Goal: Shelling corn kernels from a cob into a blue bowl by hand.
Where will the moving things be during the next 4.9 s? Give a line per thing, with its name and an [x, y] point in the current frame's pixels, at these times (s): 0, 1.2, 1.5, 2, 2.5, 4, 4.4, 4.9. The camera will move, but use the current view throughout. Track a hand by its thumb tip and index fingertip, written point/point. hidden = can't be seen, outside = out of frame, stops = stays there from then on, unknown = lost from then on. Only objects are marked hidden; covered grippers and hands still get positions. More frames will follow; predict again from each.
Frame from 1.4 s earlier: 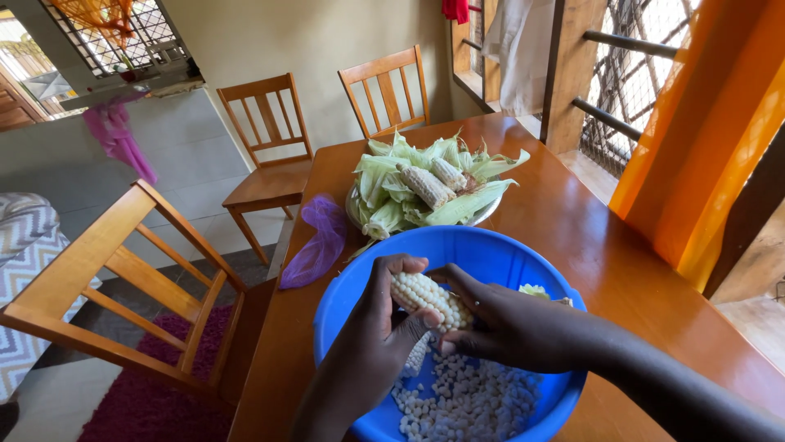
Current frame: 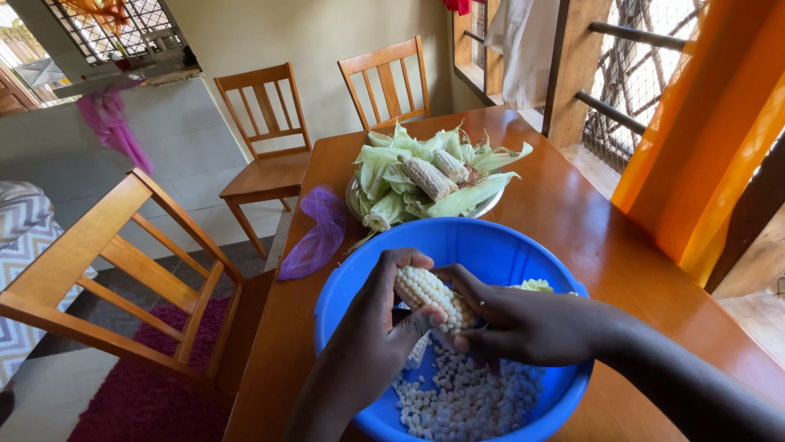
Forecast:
partly shelled white corn cob: [434, 300] [431, 297] [436, 301] [432, 295] [435, 301] [428, 290] [437, 325] [438, 326]
left hand: [441, 310]/[429, 268] [437, 312]/[423, 273] [438, 317]/[422, 276] [433, 309]/[416, 273] [441, 319]/[425, 280] [447, 312]/[399, 293] [459, 358]/[442, 274] [466, 355]/[444, 275]
right hand: [461, 342]/[436, 269] [443, 325]/[421, 291] [450, 337]/[423, 276] [442, 324]/[428, 284] [442, 332]/[428, 287] [460, 283]/[441, 269] [463, 325]/[449, 261] [468, 330]/[432, 272]

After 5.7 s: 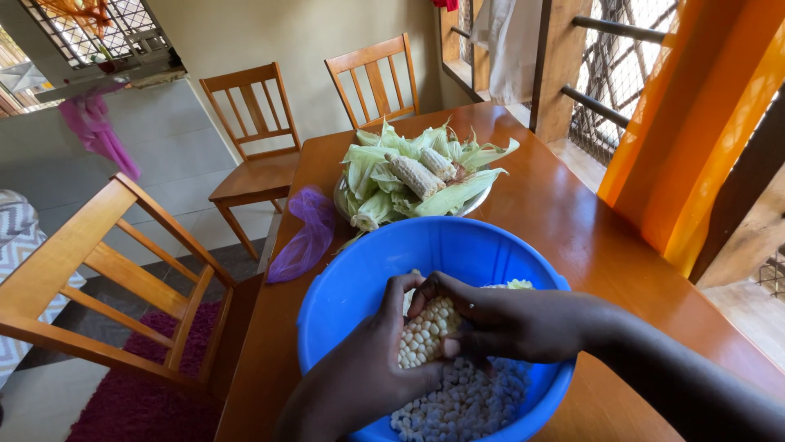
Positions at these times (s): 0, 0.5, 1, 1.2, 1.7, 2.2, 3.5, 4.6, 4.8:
left hand: [452, 368]/[428, 280] [453, 365]/[426, 276] [450, 375]/[428, 285] [451, 369]/[426, 279] [450, 370]/[426, 278] [450, 369]/[430, 283] [439, 357]/[432, 279] [445, 360]/[427, 272] [446, 360]/[427, 272]
right hand: [461, 347]/[428, 275] [447, 339]/[414, 282] [470, 333]/[424, 282] [439, 333]/[405, 289] [468, 330]/[426, 276] [473, 347]/[430, 276] [457, 331]/[429, 271] [449, 330]/[415, 281] [449, 331]/[418, 274]

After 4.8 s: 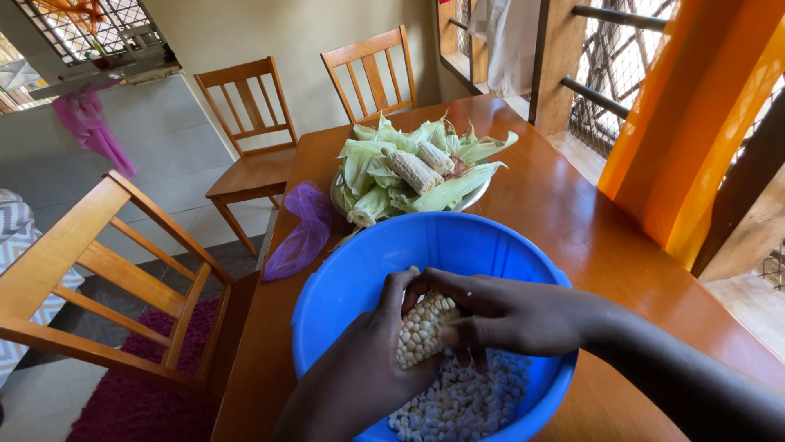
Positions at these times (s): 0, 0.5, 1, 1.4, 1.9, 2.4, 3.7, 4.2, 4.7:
partly shelled white corn cob: [423, 329] [423, 330] [423, 338] [423, 342] [418, 333] [419, 320] [430, 316] [428, 308] [428, 306]
left hand: [445, 362]/[425, 270] [441, 363]/[423, 267] [445, 372]/[424, 278] [444, 382]/[423, 278] [449, 366]/[425, 269] [441, 356]/[422, 270] [428, 347]/[413, 272] [437, 336]/[404, 274] [458, 335]/[414, 259]
right hand: [448, 332]/[415, 273] [453, 341]/[410, 277] [462, 332]/[414, 287] [461, 355]/[408, 312] [445, 329]/[424, 270] [436, 339]/[408, 279] [442, 276]/[424, 302] [430, 341]/[400, 286] [449, 292]/[411, 261]

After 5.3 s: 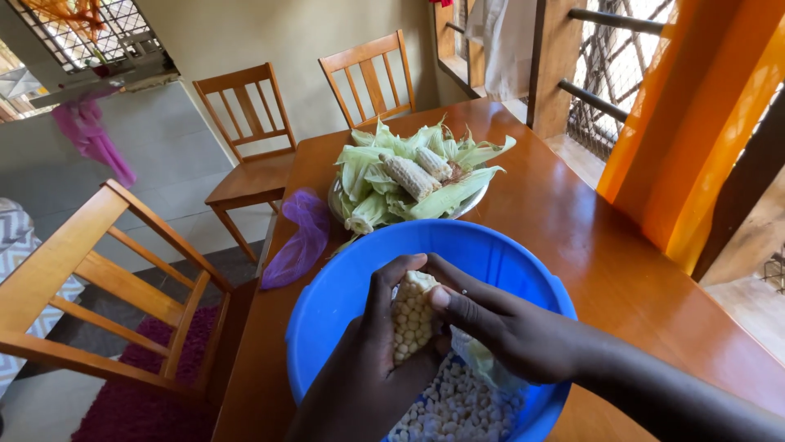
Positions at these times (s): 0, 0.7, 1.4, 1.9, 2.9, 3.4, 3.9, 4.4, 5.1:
left hand: [445, 337]/[423, 264] [450, 336]/[424, 271] [442, 337]/[421, 268] [441, 346]/[424, 268] [432, 363]/[424, 271] [440, 361]/[424, 271] [430, 341]/[415, 267] [433, 347]/[412, 271] [434, 362]/[415, 279]
right hand: [441, 297]/[417, 251] [433, 315]/[399, 272] [438, 300]/[414, 259] [425, 322]/[401, 274] [415, 340]/[398, 296] [422, 348]/[390, 277] [416, 307]/[413, 302] [419, 330]/[409, 303] [415, 359]/[394, 314]

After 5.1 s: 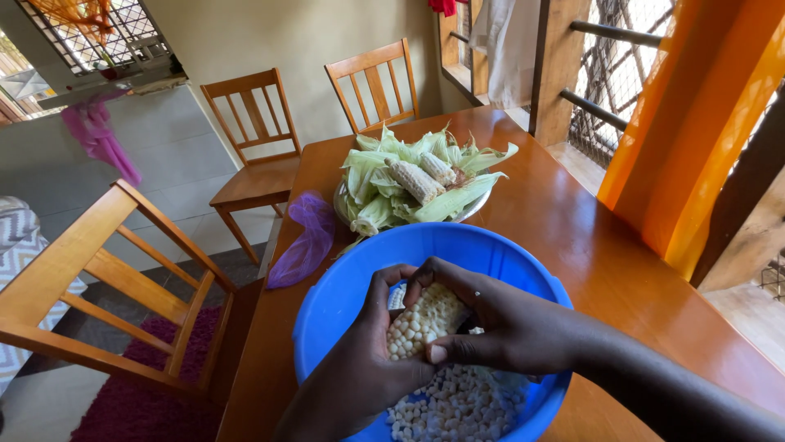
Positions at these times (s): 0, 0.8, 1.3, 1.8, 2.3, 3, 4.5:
partly shelled white corn cob: [423, 323] [438, 327] [418, 305] [388, 288] [439, 266] [444, 267] [426, 302]
left hand: [440, 357]/[422, 278] [460, 355]/[434, 258] [440, 329]/[416, 279] [380, 299]/[366, 246] [434, 266]/[433, 223] [446, 258]/[450, 233] [425, 299]/[426, 269]
right hand: [424, 351]/[403, 310] [428, 308]/[427, 312] [441, 292]/[420, 281] [440, 282]/[407, 283] [456, 264]/[413, 280] [448, 283]/[426, 292] [442, 343]/[423, 343]

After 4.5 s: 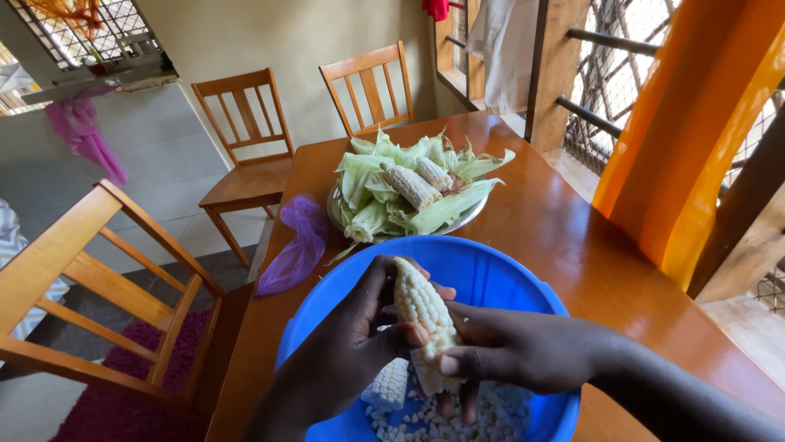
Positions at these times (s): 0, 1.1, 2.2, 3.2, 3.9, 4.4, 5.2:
partly shelled white corn cob: [426, 323] [429, 323] [430, 351] stops
left hand: [426, 322]/[426, 286] [448, 332]/[425, 303] [437, 331]/[415, 312] [440, 332]/[412, 311] [439, 334]/[411, 313] [436, 329]/[409, 313] [429, 327]/[411, 315]
right hand: [443, 367]/[422, 365] [433, 385]/[419, 354] [436, 394]/[390, 329] [434, 382]/[388, 316] [438, 379]/[400, 303] [441, 379]/[404, 309] [443, 373]/[396, 305]

